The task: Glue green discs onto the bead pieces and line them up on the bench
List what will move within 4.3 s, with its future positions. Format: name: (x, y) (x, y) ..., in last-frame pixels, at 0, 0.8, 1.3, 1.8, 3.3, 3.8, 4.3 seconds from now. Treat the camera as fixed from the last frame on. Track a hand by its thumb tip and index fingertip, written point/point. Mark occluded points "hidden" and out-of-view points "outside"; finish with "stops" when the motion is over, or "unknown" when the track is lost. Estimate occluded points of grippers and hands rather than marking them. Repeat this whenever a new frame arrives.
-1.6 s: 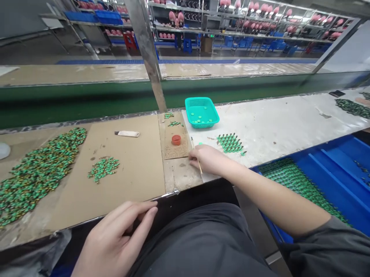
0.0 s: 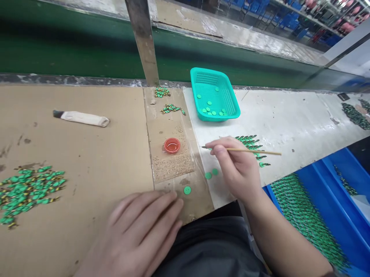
thin wooden glue brush: (242, 150) (224, 106) (203, 128) (203, 126) (228, 197) (226, 194) hidden
small green disc: (187, 190) (182, 187) hidden hidden (187, 182) stops
left hand: (167, 216)/(182, 203) (178, 220)/(182, 196) unknown
right hand: (215, 147)/(207, 151) (190, 117)/(191, 128) (168, 137)/(177, 151) (168, 137)/(175, 151) (193, 188)/(191, 195) (190, 187)/(190, 192) unknown

